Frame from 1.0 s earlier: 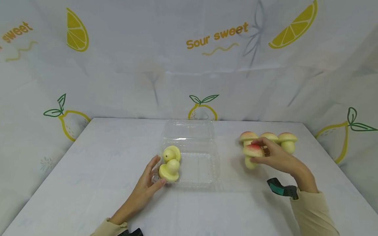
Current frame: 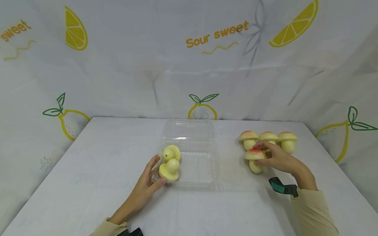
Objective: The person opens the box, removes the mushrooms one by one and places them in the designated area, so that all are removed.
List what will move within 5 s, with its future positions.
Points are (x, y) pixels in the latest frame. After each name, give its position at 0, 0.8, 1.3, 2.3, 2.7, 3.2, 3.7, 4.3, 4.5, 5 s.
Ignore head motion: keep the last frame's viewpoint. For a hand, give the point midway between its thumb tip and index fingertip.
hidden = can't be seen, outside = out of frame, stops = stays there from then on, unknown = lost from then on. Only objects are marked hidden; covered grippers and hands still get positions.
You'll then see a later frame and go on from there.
right hand: (259, 155) (259, 153) (260, 151) (248, 147) (237, 151) (228, 152) (219, 157) (205, 164) (200, 165) (185, 166)

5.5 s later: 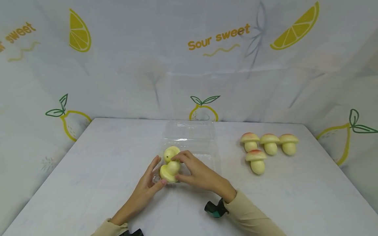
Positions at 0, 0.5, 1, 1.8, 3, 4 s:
toy mushroom with red cap: (170, 172) (173, 172) (179, 172) (185, 174) (193, 165) (211, 156)
right hand: (178, 170) (180, 170) (186, 174) (186, 174) (194, 166) (212, 157)

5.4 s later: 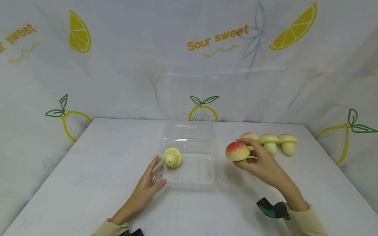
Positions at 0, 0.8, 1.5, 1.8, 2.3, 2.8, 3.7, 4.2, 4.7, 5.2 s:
toy mushroom with red cap: (238, 152) (264, 144) (279, 144) (282, 145) (280, 149) (279, 155) (278, 159) stops
right hand: (240, 153) (268, 143) (284, 143) (286, 144) (284, 148) (284, 152) (282, 156) (281, 157) (281, 156) (281, 153)

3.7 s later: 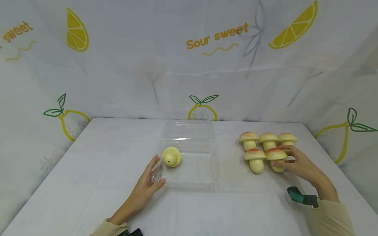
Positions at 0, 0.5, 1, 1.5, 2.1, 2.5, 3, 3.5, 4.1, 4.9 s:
right hand: (281, 155) (280, 157) (280, 155) (280, 152) (277, 150) (270, 150) (259, 152) (242, 156) (228, 160) (204, 162)

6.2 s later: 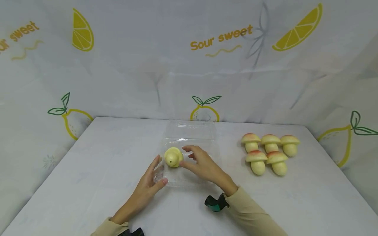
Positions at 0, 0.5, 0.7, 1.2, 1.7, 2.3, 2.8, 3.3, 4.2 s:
toy mushroom with red cap: (173, 157) (173, 157) (173, 157) (173, 158) (172, 164) (173, 170) (176, 168) (180, 167) (188, 163)
right hand: (185, 156) (180, 154) (178, 155) (176, 156) (176, 165) (174, 171) (177, 170) (181, 168) (189, 163)

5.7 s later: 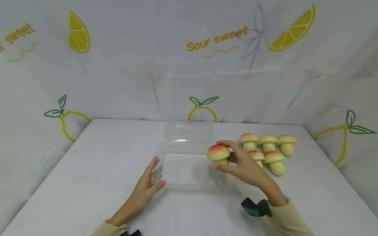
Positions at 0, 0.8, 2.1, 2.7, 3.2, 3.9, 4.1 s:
toy mushroom with red cap: (219, 155) (239, 151) (281, 144) (297, 150) (299, 157) (298, 161) (297, 162)
right hand: (221, 155) (241, 152) (284, 143) (300, 147) (301, 154) (302, 159) (303, 160)

